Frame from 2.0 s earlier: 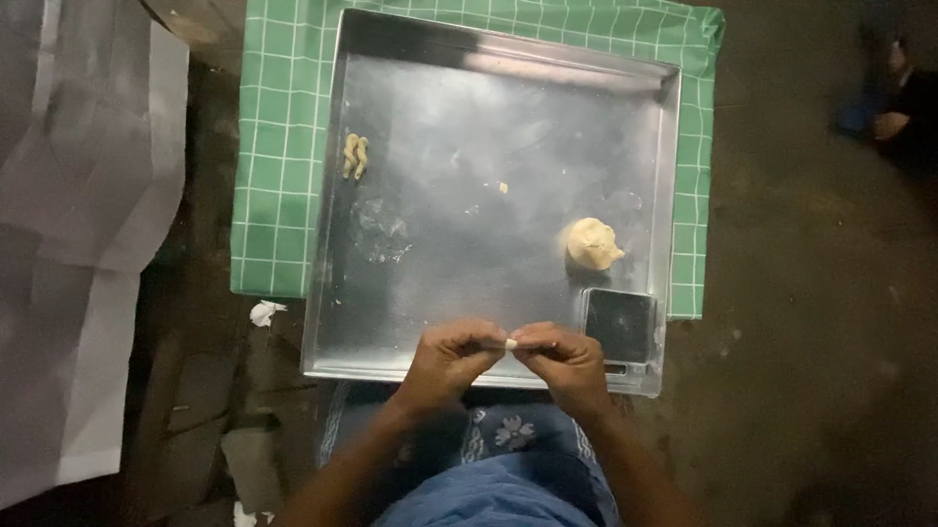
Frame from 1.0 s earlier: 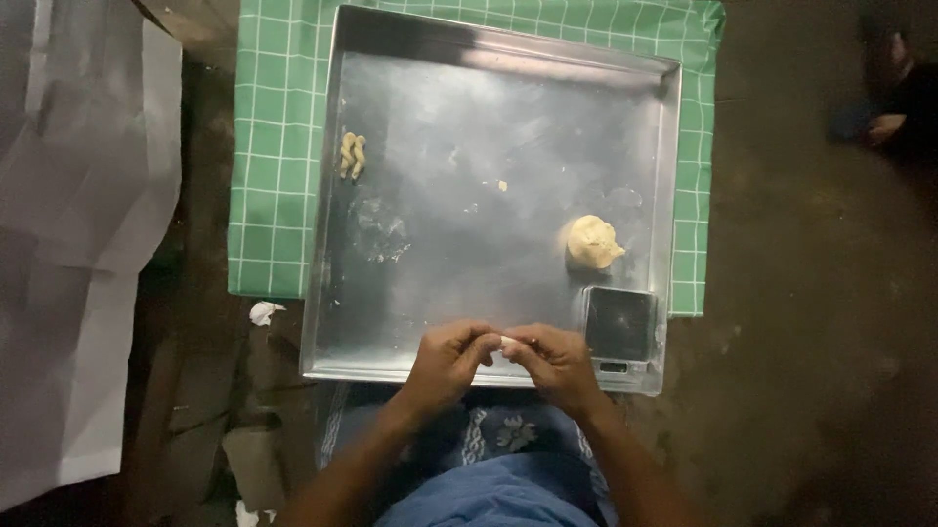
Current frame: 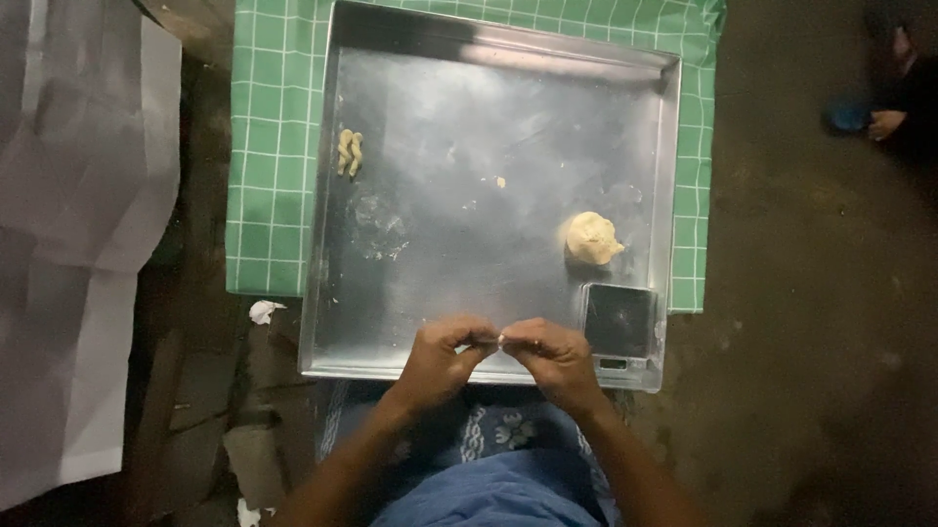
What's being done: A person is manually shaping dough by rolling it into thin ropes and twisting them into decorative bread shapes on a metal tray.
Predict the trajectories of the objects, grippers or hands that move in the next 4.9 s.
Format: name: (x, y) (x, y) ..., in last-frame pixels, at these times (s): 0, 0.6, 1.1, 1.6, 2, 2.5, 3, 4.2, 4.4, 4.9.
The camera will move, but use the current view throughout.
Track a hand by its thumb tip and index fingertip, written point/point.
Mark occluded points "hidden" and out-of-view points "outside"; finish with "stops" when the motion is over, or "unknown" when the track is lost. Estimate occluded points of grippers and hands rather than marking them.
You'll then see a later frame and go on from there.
small piece of pale yellow dough: (500, 341) (498, 307) (490, 292) hidden hidden hidden hidden hidden hidden (462, 272)
left hand: (495, 344)/(501, 336) (484, 315)/(483, 303) (466, 308)/(469, 293) (487, 378)/(467, 377) stops
right hand: (505, 345)/(500, 339) (513, 315)/(510, 307) (502, 301)/(504, 276) (429, 262)/(464, 215) (425, 250)/(466, 201) (439, 175)/(481, 135) (423, 234)/(459, 185) (419, 294)/(442, 238) (438, 193)/(474, 154) (416, 275)/(443, 222)

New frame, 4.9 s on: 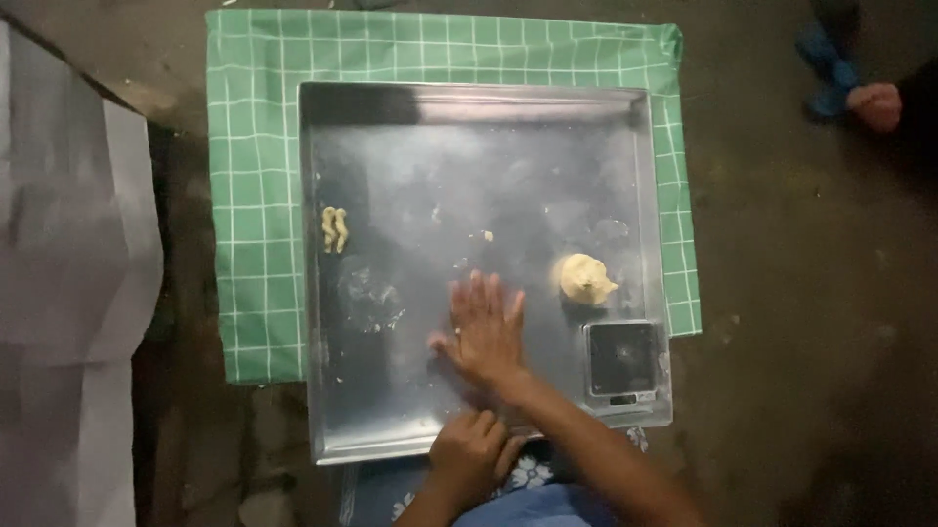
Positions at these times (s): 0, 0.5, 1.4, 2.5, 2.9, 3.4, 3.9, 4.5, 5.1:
small piece of pale yellow dough: (481, 332) hidden hidden (488, 333) (494, 309) (492, 288) stops
left hand: (516, 437)/(500, 439) (522, 439)/(504, 442) (519, 433)/(499, 439) (520, 436)/(502, 440) (524, 436)/(505, 440) (524, 436)/(505, 441) (528, 435)/(508, 438) (491, 309)/(484, 262) (484, 327)/(479, 278)
right hand: (436, 340)/(458, 283) (444, 340)/(466, 285) (435, 282)/(468, 230) (442, 339)/(467, 285) (431, 306)/(459, 250) (435, 247)/(466, 203) (446, 223)/(481, 178) (477, 317)/(490, 264) (476, 333)/(492, 281)

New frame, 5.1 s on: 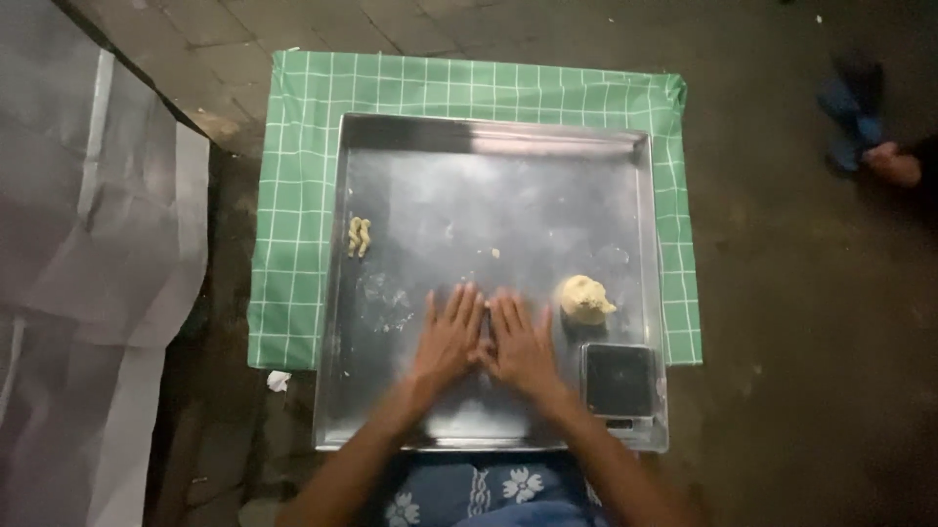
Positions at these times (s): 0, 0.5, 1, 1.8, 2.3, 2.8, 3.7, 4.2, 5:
small piece of pale yellow dough: (488, 305) (481, 320) (483, 330) (481, 326) (481, 324) (483, 329) (484, 325) (483, 330) (485, 333)
left hand: (483, 346)/(480, 298) (492, 360)/(491, 312) (481, 386)/(478, 336) (483, 384)/(466, 331) (486, 366)/(466, 317) (492, 381)/(481, 329) (483, 371)/(472, 314) (483, 379)/(468, 321) (483, 369)/(462, 320)
right hand: (474, 349)/(491, 301) (460, 366)/(476, 304) (471, 392)/(488, 333) (475, 384)/(495, 330) (477, 365)/(497, 316) (472, 381)/(490, 324) (474, 369)/(495, 313) (475, 374)/(496, 321) (485, 366)/(505, 318)

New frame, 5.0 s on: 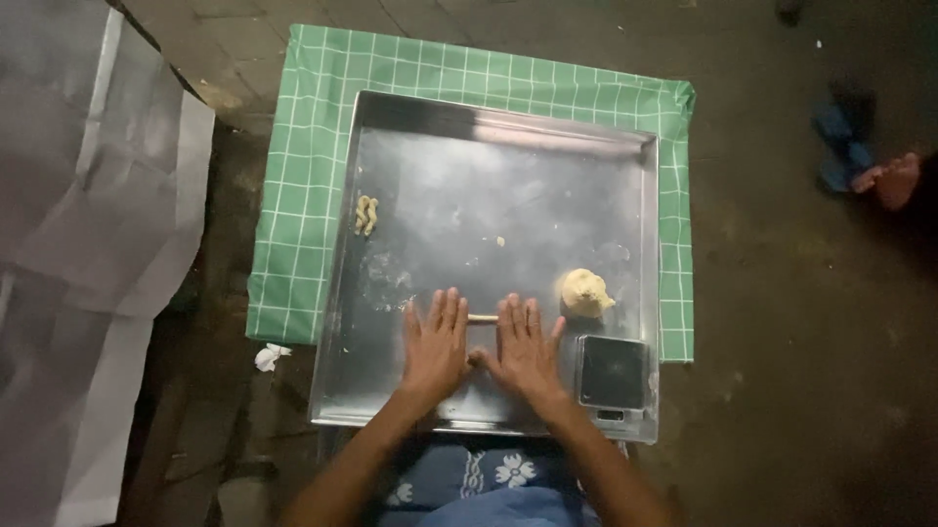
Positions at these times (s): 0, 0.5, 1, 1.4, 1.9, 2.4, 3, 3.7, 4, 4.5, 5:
small piece of pale yellow dough: (482, 318) (480, 322) (481, 316) (477, 319) (475, 315) (478, 320) (479, 338) (478, 327) (483, 339) (478, 333) (473, 327)
left hand: (478, 353)/(461, 304) (473, 369)/(455, 315) (482, 355)/(466, 312) (474, 374)/(467, 318) (475, 352)/(460, 301) (475, 357)/(459, 306) (469, 393)/(447, 335) (480, 365)/(471, 318) (482, 388)/(467, 335) (468, 375)/(464, 330) (476, 362)/(464, 312)
right hand: (480, 351)/(502, 305) (478, 363)/(505, 314) (472, 359)/(497, 307) (467, 373)/(487, 321) (474, 350)/(493, 308) (473, 353)/(498, 309) (482, 398)/(506, 345) (466, 370)/(487, 319) (488, 399)/(516, 346) (455, 385)/(474, 332) (462, 366)/(483, 317)

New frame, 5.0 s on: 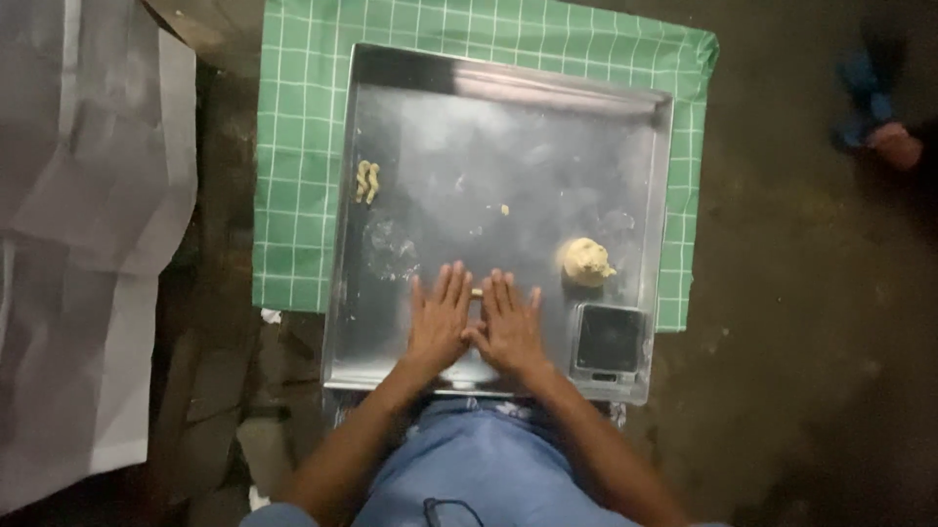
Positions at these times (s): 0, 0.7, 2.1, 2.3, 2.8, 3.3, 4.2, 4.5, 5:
left hand: (479, 326)/(468, 277) (479, 355)/(461, 300) (476, 321)/(469, 273) (471, 356)/(461, 297) (475, 338)/(455, 284) (480, 323)/(455, 270) (471, 322)/(450, 270) (468, 354)/(442, 301) (471, 354)/(464, 303)
right hand: (465, 330)/(486, 283) (464, 354)/(491, 299) (463, 324)/(484, 272) (463, 357)/(485, 298) (462, 342)/(485, 287) (465, 325)/(491, 275) (466, 323)/(494, 272) (481, 356)/(507, 308) (459, 359)/(475, 304)

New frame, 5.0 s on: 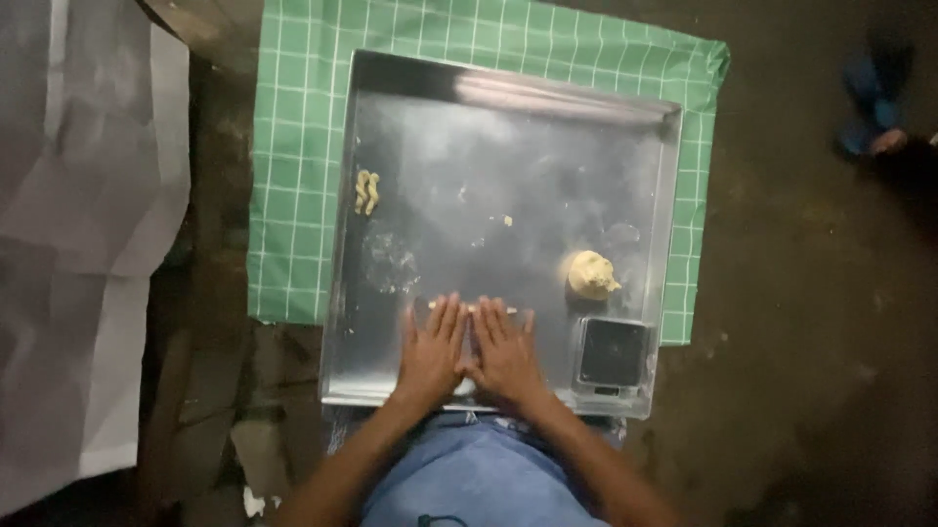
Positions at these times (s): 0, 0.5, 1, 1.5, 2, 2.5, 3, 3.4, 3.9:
left hand: (469, 362)/(463, 311) (468, 341)/(456, 284) (469, 338)/(453, 285) (461, 355)/(443, 301) (463, 360)/(439, 307) (466, 356)/(439, 301) (472, 349)/(464, 300) (470, 356)/(456, 295) (466, 335)/(450, 276)
right hand: (457, 368)/(474, 312) (460, 340)/(483, 289) (464, 337)/(487, 289) (464, 356)/(488, 307) (467, 366)/(492, 315) (479, 364)/(509, 314) (456, 351)/(480, 300) (461, 355)/(486, 303) (465, 331)/(490, 284)

